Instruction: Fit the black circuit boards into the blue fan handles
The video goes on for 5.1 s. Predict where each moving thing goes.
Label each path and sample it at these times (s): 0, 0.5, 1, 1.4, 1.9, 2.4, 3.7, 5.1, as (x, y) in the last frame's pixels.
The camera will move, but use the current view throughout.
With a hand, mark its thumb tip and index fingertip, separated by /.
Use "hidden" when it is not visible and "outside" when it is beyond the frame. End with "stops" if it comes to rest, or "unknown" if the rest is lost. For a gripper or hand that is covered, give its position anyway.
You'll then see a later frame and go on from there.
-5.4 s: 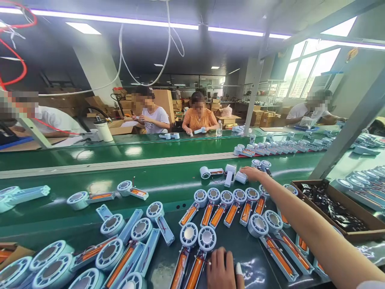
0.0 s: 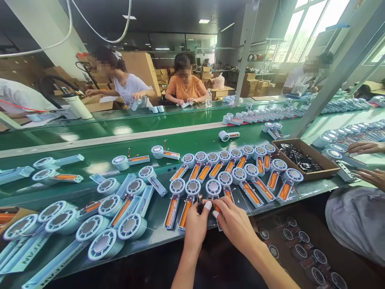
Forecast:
blue handheld fan with orange battery: (216, 201) (218, 213) (218, 213) (218, 212) (220, 210) (218, 211) (220, 209) (220, 208)
black circuit board: (200, 206) (198, 215) (200, 219) (201, 215) (205, 216) (206, 216) (208, 215) hidden
left hand: (211, 201)/(214, 205) (210, 210)/(210, 216) (205, 214)/(207, 222) (211, 211)/(211, 217) (207, 215)/(212, 225) (207, 215)/(211, 227) (203, 223)/(214, 221) (203, 222)/(212, 205)
right hand: (223, 212)/(213, 204) (215, 215)/(205, 212) (215, 215)/(207, 214) (217, 215)/(208, 216) (215, 213)/(210, 216) (215, 211)/(211, 217) (216, 211)/(211, 214) (239, 216)/(228, 224)

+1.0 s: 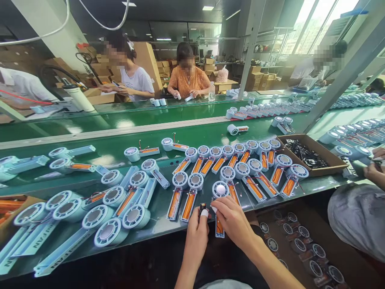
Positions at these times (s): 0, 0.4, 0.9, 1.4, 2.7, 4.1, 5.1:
black circuit board: (202, 211) (202, 207) (207, 208) (208, 208) (209, 207) hidden (207, 208)
left hand: (207, 207)/(209, 214) (213, 204)/(213, 209) (209, 208)/(214, 217) (209, 208)/(213, 219) (204, 215)/(216, 213) (205, 214)/(213, 198) (205, 213)/(206, 201)
right hand: (217, 207)/(209, 207) (218, 208)/(210, 208) (217, 206)/(212, 208) (217, 204)/(213, 210) (218, 203)/(213, 207) (241, 209)/(230, 216) (216, 201)/(210, 203)

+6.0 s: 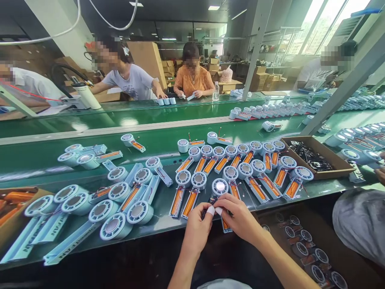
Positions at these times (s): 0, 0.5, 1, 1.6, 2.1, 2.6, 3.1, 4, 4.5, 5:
left hand: (214, 207)/(215, 211) (211, 211)/(211, 201) (211, 211)/(213, 203) (211, 208)/(215, 202) (211, 208)/(215, 202) (211, 209)/(217, 203) (208, 212)/(212, 198) (207, 211)/(212, 201) (209, 210)/(214, 206) (208, 210)/(212, 201)
right hand: (219, 208)/(213, 210) (223, 201)/(216, 203) (222, 201)/(215, 201) (220, 201)/(213, 204) (221, 202)/(214, 206) (218, 202)/(215, 206) (236, 209)/(226, 203) (219, 201)/(212, 202) (219, 202)/(217, 205) (229, 198)/(222, 197)

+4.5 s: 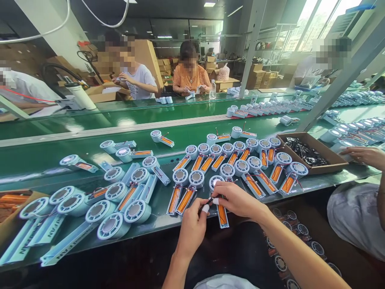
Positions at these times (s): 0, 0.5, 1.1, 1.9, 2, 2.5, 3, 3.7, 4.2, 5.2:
blue handheld fan with orange battery: (220, 200) (218, 200) (217, 201) (218, 202) (217, 203) (218, 202) (218, 201) (210, 209) (205, 209) (217, 209)
black circuit board: (207, 205) (206, 205) (204, 206) (207, 207) (207, 206) (208, 206) (234, 223) (237, 224) (230, 205) (231, 231)
left hand: (206, 207)/(211, 203) (205, 207)/(209, 199) (196, 217)/(211, 200) (203, 213)/(209, 202) (205, 213)/(210, 201) (205, 209)/(212, 201) (209, 205)/(207, 197) (217, 208)/(214, 203) (207, 203)/(204, 198) (219, 210)/(215, 201)
right hand: (216, 200)/(214, 202) (225, 195)/(218, 194) (218, 195)/(214, 193) (216, 201)/(210, 204) (216, 201)/(210, 204) (215, 200)/(209, 203) (219, 203)/(217, 202) (223, 208)/(223, 206) (223, 206)/(219, 201) (222, 208)/(226, 232)

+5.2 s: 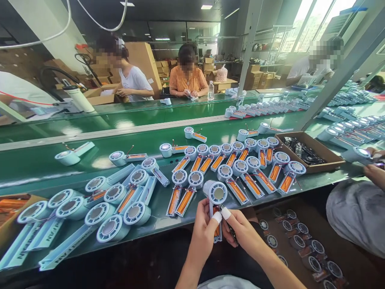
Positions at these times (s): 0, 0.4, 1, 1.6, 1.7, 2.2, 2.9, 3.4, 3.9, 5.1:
blue handheld fan with orange battery: (217, 209) (212, 209) (213, 210) (216, 208) (216, 208) (215, 205) (216, 201) (211, 190) (211, 192) (205, 190)
blue handheld fan with orange battery: (232, 183) (232, 183) (232, 183) (232, 183) (232, 183) (232, 183) (232, 183) (232, 183) (232, 183) (234, 194)
black circuit board: (231, 230) (224, 220) (225, 223) (227, 220) (228, 220) (225, 217) (219, 214) (214, 199) (213, 200) (200, 198)
left hand: (218, 209)/(215, 201) (214, 205)/(212, 202) (213, 202)/(213, 201) (216, 205)/(216, 201) (216, 205)/(216, 202) (214, 207)/(212, 198) (216, 202)/(218, 200) (205, 199)/(204, 196) (214, 209)/(216, 199) (209, 214)/(215, 209)
right hand: (222, 208)/(227, 231) (220, 224)/(217, 213) (225, 231)/(221, 209) (230, 227)/(225, 206) (230, 227)/(226, 206) (228, 221)/(224, 199) (224, 226)/(217, 198) (245, 185)/(242, 172) (300, 147)/(305, 144) (233, 191)/(230, 193)

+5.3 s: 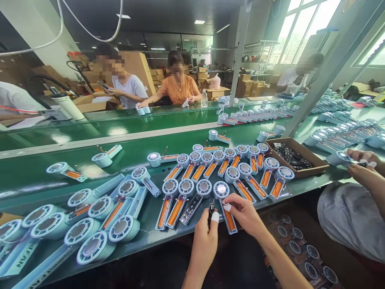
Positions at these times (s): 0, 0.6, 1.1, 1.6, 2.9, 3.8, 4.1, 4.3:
black circuit board: (211, 214) (209, 205) (207, 205) (207, 206) (212, 209) (210, 210) stops
left hand: (213, 213)/(218, 213) (222, 201)/(219, 210) (219, 200)/(218, 209) (215, 200)/(215, 209) (213, 210)/(217, 206) (214, 209)/(218, 207) (209, 210)/(211, 208) (207, 211)/(208, 205)
right hand: (224, 204)/(221, 205) (220, 211)/(218, 208) (221, 208)/(217, 202) (224, 207)/(216, 208) (223, 203)/(217, 207) (221, 200)/(218, 203) (234, 204)/(228, 199) (235, 211)/(227, 202)

